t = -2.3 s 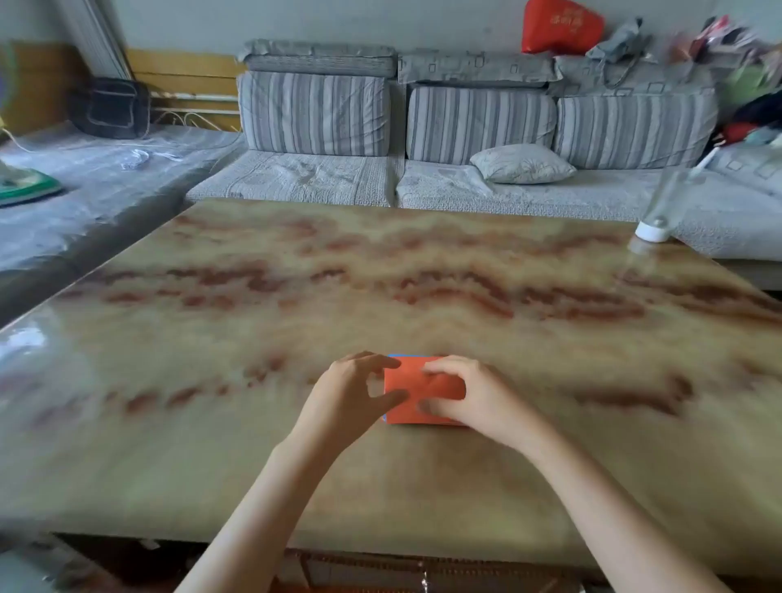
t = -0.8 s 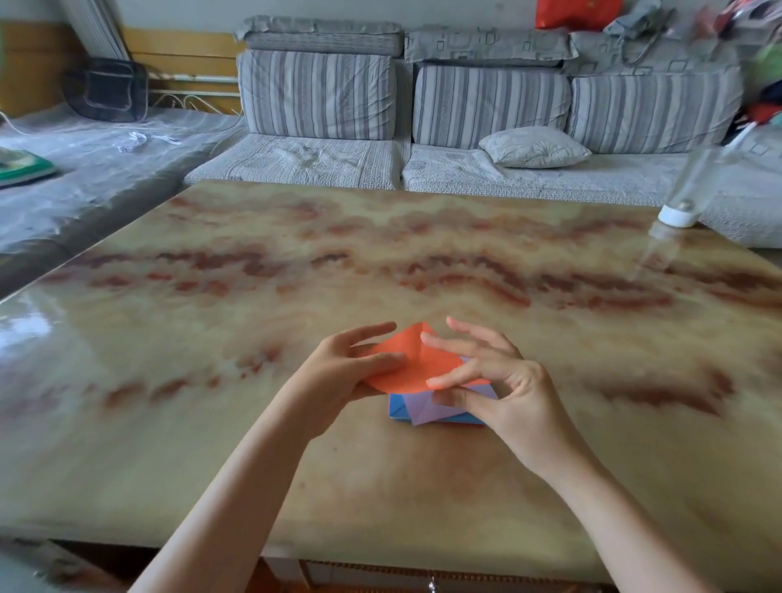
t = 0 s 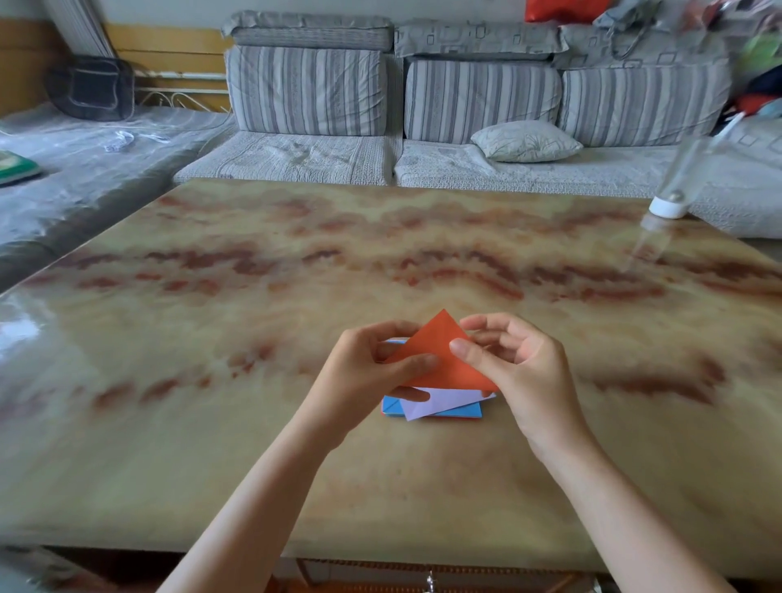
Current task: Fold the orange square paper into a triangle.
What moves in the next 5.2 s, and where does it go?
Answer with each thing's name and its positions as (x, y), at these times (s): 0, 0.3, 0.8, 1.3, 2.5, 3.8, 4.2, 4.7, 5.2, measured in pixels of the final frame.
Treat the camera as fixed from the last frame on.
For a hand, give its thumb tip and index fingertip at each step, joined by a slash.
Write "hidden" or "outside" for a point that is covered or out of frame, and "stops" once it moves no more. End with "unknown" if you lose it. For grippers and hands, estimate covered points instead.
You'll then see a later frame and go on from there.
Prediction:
orange square paper: (441, 356) (443, 357) (434, 347) (435, 335) (433, 332) (439, 363) (426, 354) (443, 354) (434, 372)
left hand: (435, 362)/(439, 338) (442, 365)/(443, 342) (444, 379)/(436, 353) (439, 360)/(426, 339) (438, 354)/(427, 339) (406, 316)/(417, 327) (414, 356)/(420, 346) (420, 330)/(444, 353) (425, 340)/(423, 327)
right hand: (450, 341)/(461, 326) (453, 342)/(465, 333) (455, 338)/(457, 332) (446, 363)/(443, 375) (443, 350)/(446, 361) (453, 367)/(456, 364) (452, 378)/(437, 351) (456, 345)/(464, 333) (443, 355)/(445, 349)

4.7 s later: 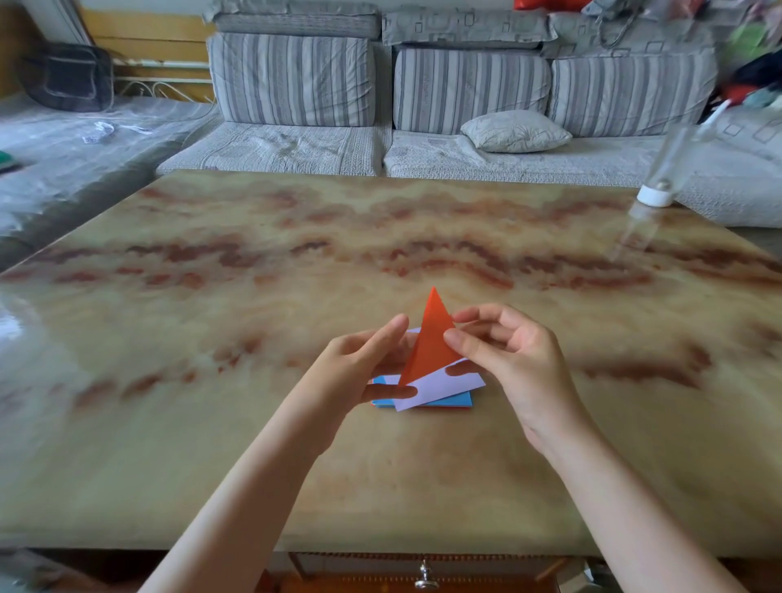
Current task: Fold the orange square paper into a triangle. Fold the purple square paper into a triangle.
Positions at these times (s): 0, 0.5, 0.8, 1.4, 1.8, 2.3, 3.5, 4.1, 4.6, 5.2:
orange square paper: (431, 344) (422, 361) (441, 353) (445, 360) (443, 376) (430, 371) (320, 347) (301, 347) stops
purple square paper: (431, 385) (431, 385) (431, 385) (431, 385) (431, 385) (431, 385) (420, 366) (439, 316) (414, 342) (437, 356)
left hand: (408, 319)/(433, 342) (413, 329)/(411, 316) (416, 329)/(414, 317) (414, 335)/(417, 339) (427, 348)/(427, 349) (431, 341)/(426, 347) (317, 311)/(314, 315) (365, 288)/(403, 353) (403, 334)/(418, 325) (428, 346)/(432, 331)
right hand: (445, 334)/(453, 322) (431, 344)/(434, 339) (440, 339)/(433, 340) (435, 341)/(434, 344) (439, 347)/(434, 356) (434, 353)/(427, 366) (417, 407)/(407, 375) (471, 317)/(464, 312) (442, 338)/(435, 340) (448, 324)/(455, 319)

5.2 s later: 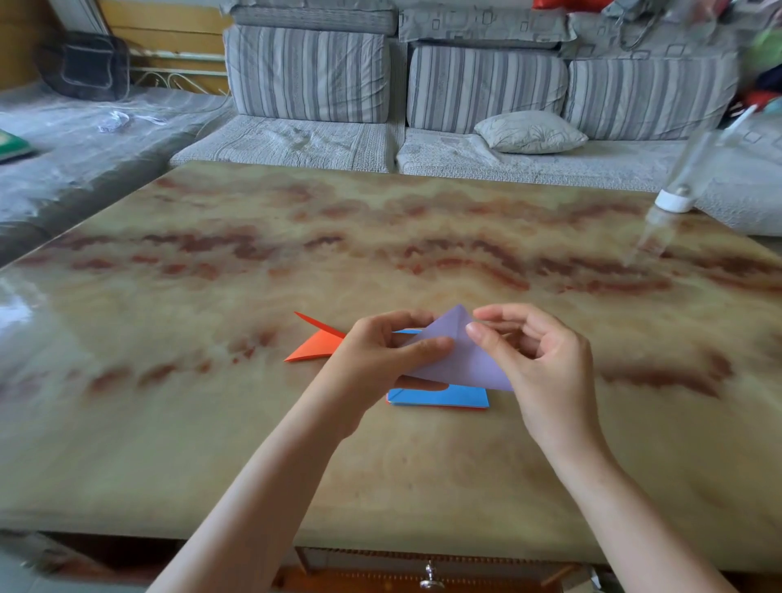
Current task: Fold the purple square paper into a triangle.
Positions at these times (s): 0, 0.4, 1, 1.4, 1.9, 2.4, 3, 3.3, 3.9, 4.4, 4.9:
purple square paper: (458, 355) (459, 355) (451, 319) (450, 337) (460, 340) (441, 380) (438, 381) (440, 377) (472, 345) stops
left hand: (449, 344)/(453, 329) (450, 346)/(456, 336) (441, 319)/(438, 324) (433, 313)/(435, 312) (430, 329)/(431, 331) (463, 347)/(456, 358) (449, 317)/(459, 329) (451, 319)/(459, 329) (440, 349)/(443, 319) (463, 353)/(451, 314) (459, 351)/(448, 308)
right hand: (469, 323)/(478, 318) (471, 324)/(480, 314) (451, 345)/(446, 342) (456, 346)/(452, 349) (466, 338)/(463, 344) (446, 371)/(450, 377) (446, 369)/(452, 374) (450, 355)/(439, 363) (475, 330)/(460, 336) (475, 330)/(466, 336) (485, 332)/(471, 342)

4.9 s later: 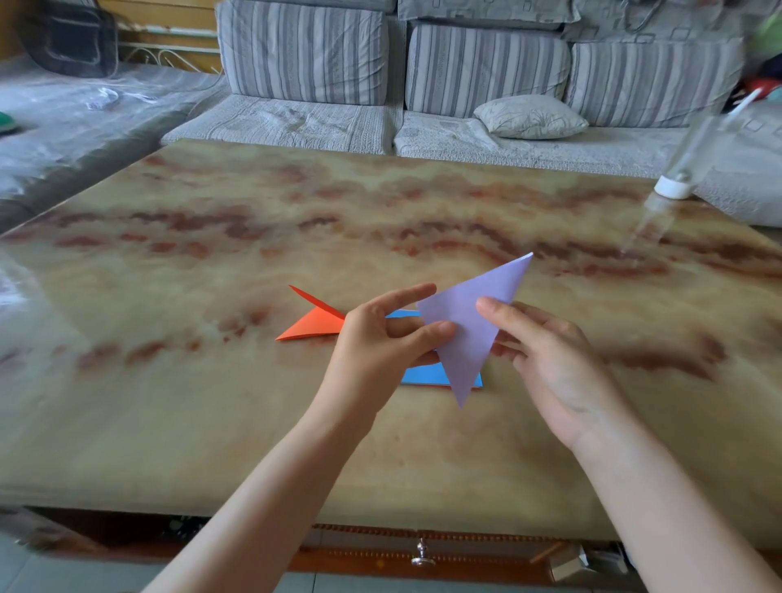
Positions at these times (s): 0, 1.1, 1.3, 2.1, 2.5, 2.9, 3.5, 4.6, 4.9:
purple square paper: (468, 322) (447, 315) (450, 318) (452, 327) (449, 339) (428, 330) (435, 379) (391, 334) (392, 333)
left hand: (454, 328)/(443, 285) (475, 330)/(455, 315) (483, 338)/(455, 317) (473, 346)/(456, 326) (471, 360)/(441, 330) (453, 348)/(419, 319) (466, 323)/(454, 318) (388, 269)/(385, 297) (396, 259)/(373, 306)
right hand: (480, 307)/(466, 318) (476, 317)/(454, 330) (472, 335)/(457, 336) (499, 309)/(491, 302) (522, 289)/(515, 285) (492, 304)/(468, 321) (449, 360)/(449, 364) (454, 372)/(450, 380) (477, 338)/(472, 335)

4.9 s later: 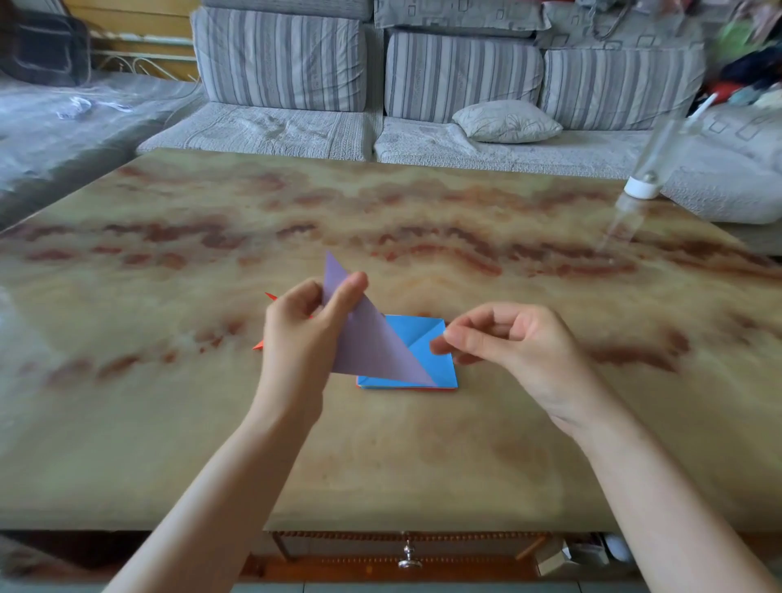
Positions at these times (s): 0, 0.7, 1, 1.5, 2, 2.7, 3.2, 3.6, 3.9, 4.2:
purple square paper: (365, 339) (398, 342) (417, 340) (420, 342) (432, 340) (443, 333) (437, 333) (435, 351) (421, 363) (402, 352)
left hand: (367, 266)/(346, 312) (390, 298)/(425, 316) (397, 300)/(428, 301) (402, 298)/(414, 298) (399, 297)/(404, 295) (413, 310)/(416, 311) (408, 309)/(414, 313) (426, 315)/(429, 310) (425, 320)/(429, 327) (394, 309)/(401, 318)
right hand: (448, 340)/(443, 338) (418, 348)/(422, 349) (429, 327)/(435, 312) (428, 323)/(427, 323) (428, 326)/(433, 328) (446, 310)/(446, 310) (442, 316)/(437, 319) (435, 334)/(432, 339) (424, 340)/(416, 344) (424, 352)/(408, 358)

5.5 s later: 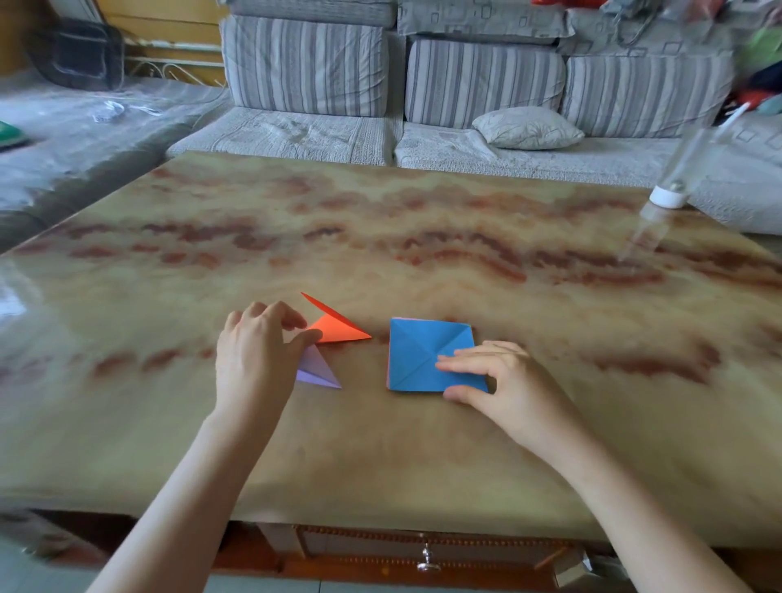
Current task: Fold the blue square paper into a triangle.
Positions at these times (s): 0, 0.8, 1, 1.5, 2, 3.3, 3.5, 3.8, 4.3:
blue square paper: (431, 356) (437, 356) (435, 345) (422, 340) (442, 341) (444, 331) (448, 323) (453, 322) (454, 329)
left hand: (315, 327)/(298, 324) (401, 335)/(414, 349) (398, 332)/(411, 344) (400, 308)/(404, 311) (424, 317)/(444, 331) (439, 326)/(442, 314) (440, 319)/(443, 309) (442, 321)/(448, 310) (445, 328)/(447, 321)
right hand: (442, 393)/(433, 361) (448, 391)/(441, 370) (458, 372)/(452, 369) (471, 354)/(464, 354) (485, 328)/(486, 335) (482, 327)/(493, 303) (453, 351)/(442, 346) (468, 334)/(454, 332) (468, 334)/(463, 338)

